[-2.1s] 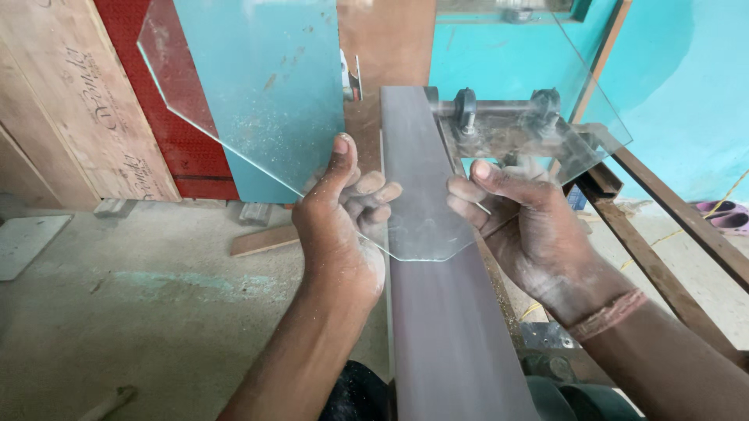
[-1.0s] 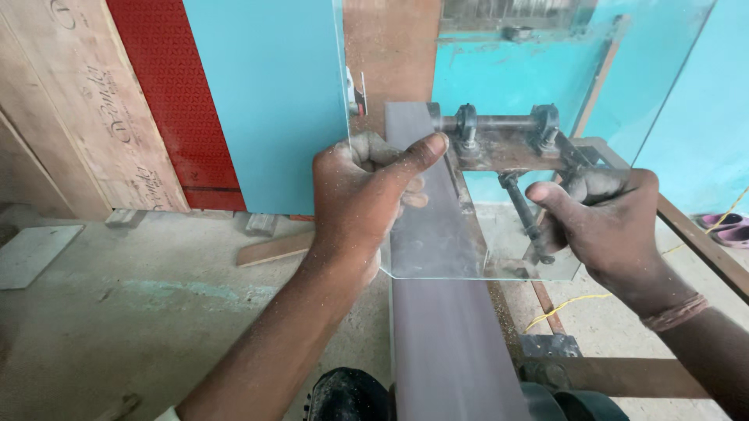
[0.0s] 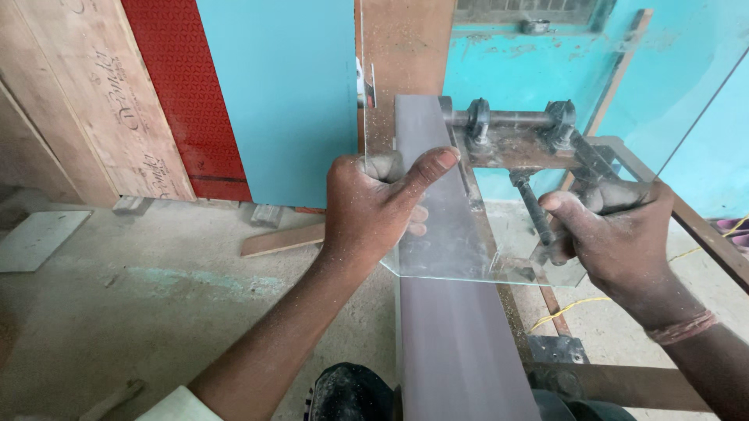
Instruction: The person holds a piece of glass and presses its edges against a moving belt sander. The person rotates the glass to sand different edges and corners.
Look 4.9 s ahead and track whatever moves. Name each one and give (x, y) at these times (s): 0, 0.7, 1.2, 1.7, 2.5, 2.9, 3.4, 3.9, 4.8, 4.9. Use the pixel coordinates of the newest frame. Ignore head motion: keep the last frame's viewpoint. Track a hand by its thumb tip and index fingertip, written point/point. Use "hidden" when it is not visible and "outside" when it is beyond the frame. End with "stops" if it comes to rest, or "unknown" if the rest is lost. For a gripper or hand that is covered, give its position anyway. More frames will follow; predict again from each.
left hand: (448, 156)/(415, 202) (460, 163)/(424, 204) (454, 163)/(414, 210) (457, 163)/(415, 213) (451, 161)/(416, 211) (450, 161)/(417, 209) (463, 156)/(428, 209) (459, 156)/(421, 209) (459, 170)/(431, 210) (457, 169)/(435, 205)
right hand: (548, 196)/(565, 220) (548, 198)/(561, 168) (548, 198)/(558, 189) (548, 197)/(566, 222) (546, 194)/(560, 222) (545, 196)/(559, 168) (557, 197)/(571, 174) (551, 193)/(567, 153) (552, 205)/(566, 186) (549, 204)/(570, 214)

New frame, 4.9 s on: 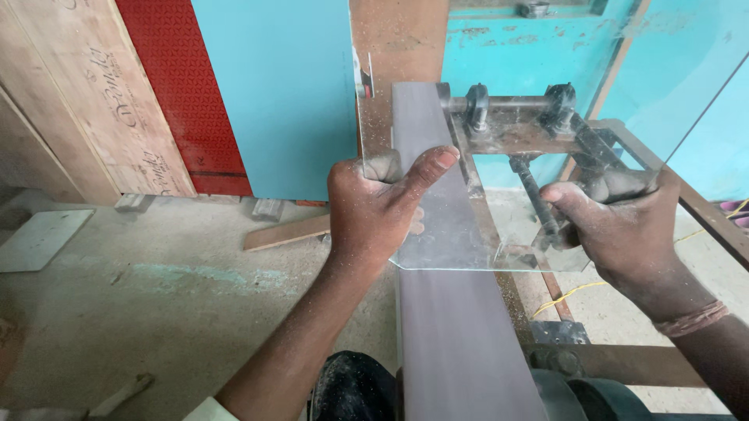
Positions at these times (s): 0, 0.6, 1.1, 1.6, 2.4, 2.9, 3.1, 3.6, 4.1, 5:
clear glass sheet with cut corners: (527, 112) (526, 112) (526, 116) (525, 116) (521, 116) (517, 116) (521, 116) (521, 118) (515, 115) (463, 102)
left hand: (448, 156)/(428, 193) (447, 158)/(420, 183) (449, 153)/(412, 199) (449, 147)/(410, 200) (450, 141)/(404, 199) (443, 139)/(394, 199) (445, 141)/(395, 200) (445, 147)/(398, 204) (429, 150)/(393, 202) (390, 124)/(375, 157)
right hand: (545, 188)/(567, 198) (546, 191)/(572, 133) (547, 184)/(565, 189) (549, 182)/(562, 178) (549, 175)/(558, 155) (547, 175)/(566, 183) (549, 178)/(561, 143) (546, 181)/(558, 156) (535, 182)/(557, 183) (492, 166)/(538, 218)

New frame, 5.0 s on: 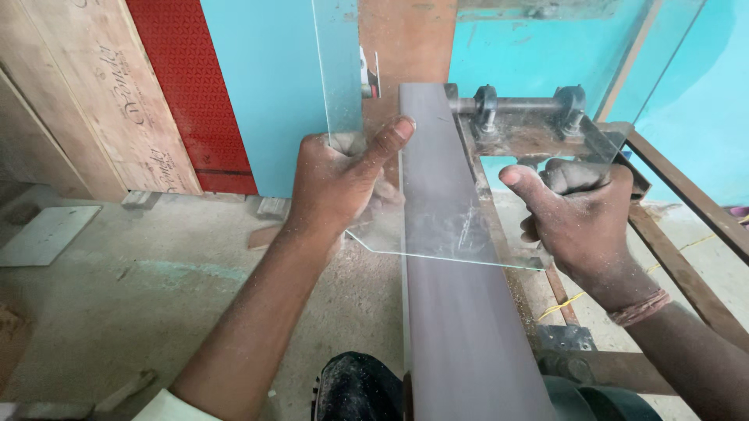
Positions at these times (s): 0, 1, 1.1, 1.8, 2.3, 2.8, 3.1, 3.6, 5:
clear glass sheet with cut corners: (482, 105) (445, 117) (441, 117) (399, 116) (394, 113) (397, 113) stops
left hand: (409, 126)/(391, 159) (382, 117)/(359, 165) (378, 120)/(350, 182) (331, 120)/(309, 186) (330, 121)/(304, 185) (330, 118)/(306, 188) stops
right hand: (509, 171)/(555, 224) (482, 177)/(536, 225) (481, 178)/(534, 227) (454, 175)/(496, 228) (467, 164)/(484, 224) (479, 162)/(482, 222) (482, 164)/(483, 222) (483, 163)/(479, 219) (489, 160)/(487, 220)

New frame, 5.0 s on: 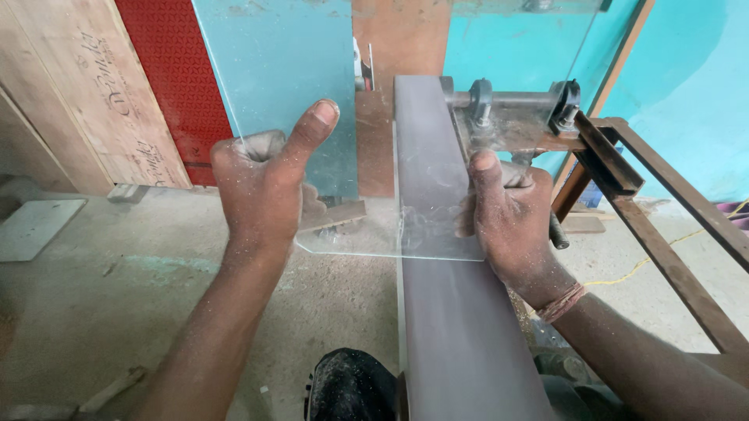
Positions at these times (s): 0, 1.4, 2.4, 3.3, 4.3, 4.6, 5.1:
clear glass sheet with cut corners: (393, 105) (447, 112) (508, 117) (517, 107) (406, 100) (387, 100) (385, 100)
left hand: (324, 110)/(299, 182) (383, 112)/(348, 175) (443, 117)/(401, 183) (428, 133)/(387, 199) (317, 134)/(292, 205) (299, 130)/(276, 206) (296, 128)/(278, 202)
right hand: (482, 153)/(479, 215) (523, 149)/(517, 209) (585, 150)/(568, 208) (589, 168)/(566, 209) (488, 169)/(493, 227) (473, 164)/(483, 224) (471, 164)/(478, 224)

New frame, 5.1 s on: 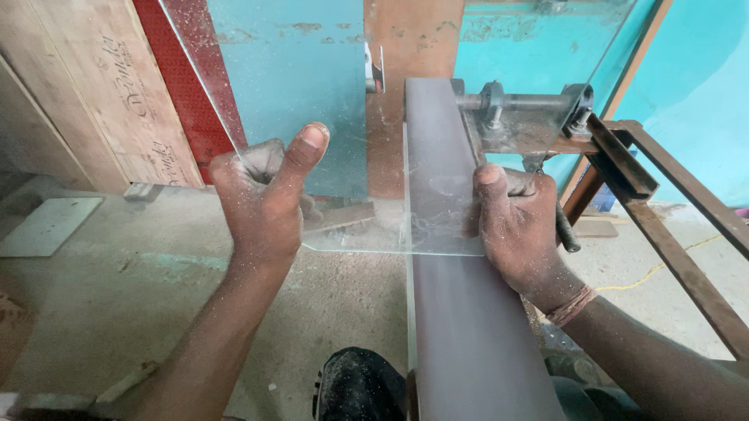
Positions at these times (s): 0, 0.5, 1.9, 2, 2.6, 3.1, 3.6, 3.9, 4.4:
clear glass sheet with cut corners: (400, 103) (458, 107) (529, 128) (509, 126) (408, 131) (400, 127) (437, 130) (496, 136) (549, 131)
left hand: (313, 130)/(293, 202) (365, 133)/(343, 173) (453, 138)/(406, 209) (441, 137)/(393, 209) (345, 135)/(323, 204) (337, 130)/(316, 193) (375, 125)/(354, 166) (435, 135)/(393, 179) (469, 145)/(412, 214)
right hand: (485, 167)/(490, 227) (530, 173)/(517, 223) (608, 169)/(587, 215) (595, 168)/(575, 210) (502, 158)/(507, 222) (497, 160)/(498, 221) (524, 160)/(528, 228) (585, 166)/(571, 220) (630, 178)/(603, 229)

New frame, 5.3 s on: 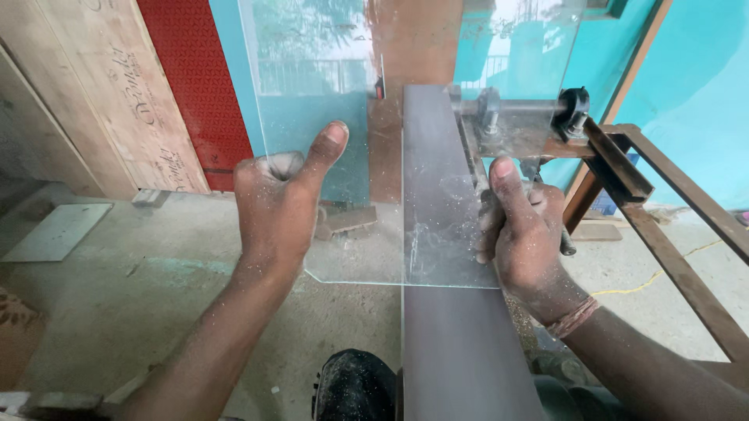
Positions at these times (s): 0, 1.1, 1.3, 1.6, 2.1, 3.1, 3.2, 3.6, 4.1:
clear glass sheet with cut corners: (404, 123) (574, 132) (541, 132) (451, 125) (401, 125) (577, 134) (575, 135) (563, 132) (544, 125)
left hand: (339, 129)/(306, 205) (486, 148)/(423, 216) (443, 152)/(397, 221) (364, 157)/(336, 228) (327, 150)/(299, 228) (491, 165)/(428, 236) (491, 164)/(431, 235) (476, 165)/(414, 236) (448, 155)/(407, 229)
right hand: (505, 163)/(492, 218) (664, 187)/(619, 216) (625, 203)/(581, 210) (558, 179)/(530, 232) (518, 168)/(499, 228) (680, 190)/(636, 234) (677, 192)/(635, 236) (659, 196)/(620, 228) (639, 193)/(606, 159)

